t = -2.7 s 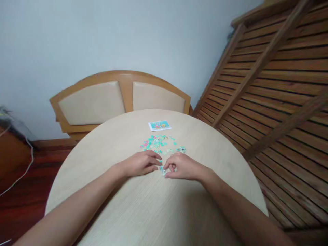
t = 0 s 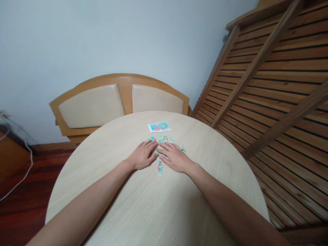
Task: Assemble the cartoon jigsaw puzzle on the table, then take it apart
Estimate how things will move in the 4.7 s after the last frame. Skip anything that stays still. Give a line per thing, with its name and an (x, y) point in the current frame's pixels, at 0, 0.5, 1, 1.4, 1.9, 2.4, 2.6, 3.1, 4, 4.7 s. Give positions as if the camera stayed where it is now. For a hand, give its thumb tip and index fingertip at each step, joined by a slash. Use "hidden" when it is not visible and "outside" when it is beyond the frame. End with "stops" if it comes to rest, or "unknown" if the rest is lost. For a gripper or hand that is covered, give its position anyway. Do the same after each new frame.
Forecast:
joined strip of puzzle pieces: (160, 167) (160, 167) (162, 171) (163, 172) stops
small turquoise puzzle piece: hidden hidden hidden hidden hidden hidden hidden hidden (191, 140) (174, 166)
left hand: (158, 155)/(159, 144) (160, 161)/(166, 155) (159, 171)/(163, 171) (159, 172)/(164, 172) (159, 172)/(164, 173) (159, 172)/(163, 173) (159, 172)/(163, 173) (159, 171)/(164, 168) (161, 173)/(166, 170) (162, 173)/(167, 171)
right hand: (160, 157)/(155, 150) (166, 156)/(163, 148) (167, 160)/(164, 157) (165, 161)/(164, 158) (165, 161)/(163, 159) (165, 161)/(163, 159) (166, 158)/(164, 155) (182, 144)/(177, 141) (190, 139)/(190, 144) (179, 166)/(171, 167)

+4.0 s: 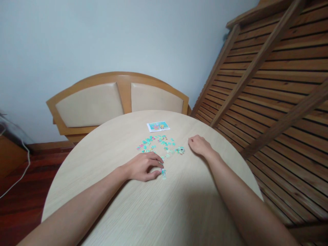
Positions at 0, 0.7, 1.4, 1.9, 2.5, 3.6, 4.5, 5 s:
small turquoise puzzle piece: (190, 139) (173, 166) (172, 166) (171, 165) (163, 163) (164, 163) (165, 161) (164, 159)
right hand: (189, 139)/(189, 144) (178, 167)/(170, 167) (176, 168)/(169, 165) (172, 167)/(171, 163) (166, 162)/(165, 163) (167, 160)/(163, 160) (167, 158)/(164, 157) (166, 158)/(164, 157)

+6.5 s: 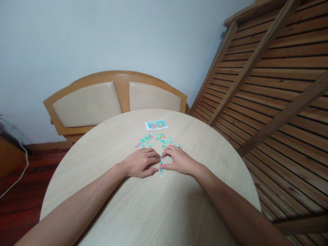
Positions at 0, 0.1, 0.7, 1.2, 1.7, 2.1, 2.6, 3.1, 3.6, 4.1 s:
left hand: (158, 171)/(163, 164) (158, 171)/(163, 164) (158, 170)/(162, 166) (157, 169)/(161, 166) (157, 170)/(162, 166) (158, 169)/(163, 165) (159, 171)/(164, 164) (158, 166)/(163, 161) stops
right hand: (160, 167)/(162, 159) (160, 167)/(162, 159) (161, 155)/(159, 153) (163, 153)/(161, 153) (162, 155)/(160, 156) (174, 145)/(171, 145) (181, 148)/(180, 147) (180, 148)/(179, 148) (187, 141)/(186, 143) (183, 144)/(181, 145)

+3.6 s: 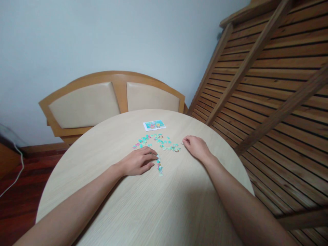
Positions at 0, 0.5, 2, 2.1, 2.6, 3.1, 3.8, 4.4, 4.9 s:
small blue-green puzzle piece: (182, 143) (179, 144) (163, 155) (162, 156) (160, 157) (160, 158) stops
small pale green puzzle piece: hidden hidden hidden hidden hidden hidden (176, 149) (177, 149) (184, 142)
right hand: (184, 140)/(183, 143) (180, 143)/(179, 144) (163, 153)/(162, 153) (162, 154)/(160, 153) (162, 154)/(158, 154) (163, 157)/(159, 158) (177, 143)/(175, 143) (177, 149)/(177, 149) (185, 141)/(185, 142)

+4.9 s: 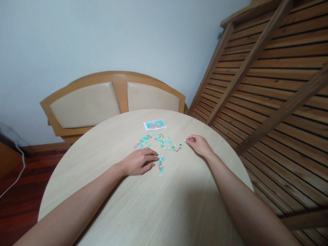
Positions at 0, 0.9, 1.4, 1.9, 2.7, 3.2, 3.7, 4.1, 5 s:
left hand: (154, 164)/(161, 161) (154, 164)/(161, 161) (146, 151)/(150, 149) (137, 145)/(139, 144) (145, 149)/(149, 146) (147, 151)/(147, 150) (148, 153)/(151, 144) (147, 148)/(147, 140) (143, 145)/(146, 139)
right hand: (186, 141)/(186, 142) (168, 151)/(165, 142) (163, 161)/(160, 148) (166, 154)/(164, 151) (168, 148)/(168, 150) stops

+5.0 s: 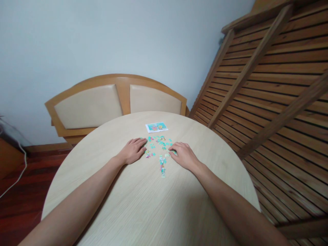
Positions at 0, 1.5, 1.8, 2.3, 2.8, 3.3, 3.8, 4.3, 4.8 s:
left hand: (146, 148)/(148, 141) (140, 145)/(142, 145) (134, 143)/(135, 143) (136, 146)/(138, 147) (134, 145)/(135, 146) (150, 155)/(154, 150) (155, 167)/(163, 162) (151, 156)/(157, 153) (154, 157)/(157, 156)
right hand: (170, 152)/(169, 151) (158, 143)/(159, 137) (163, 142)/(167, 137) (154, 152)/(153, 145) (157, 146)/(157, 134) (158, 148)/(155, 140) (161, 143)/(156, 141) (163, 152)/(155, 151) (162, 163)/(157, 153)

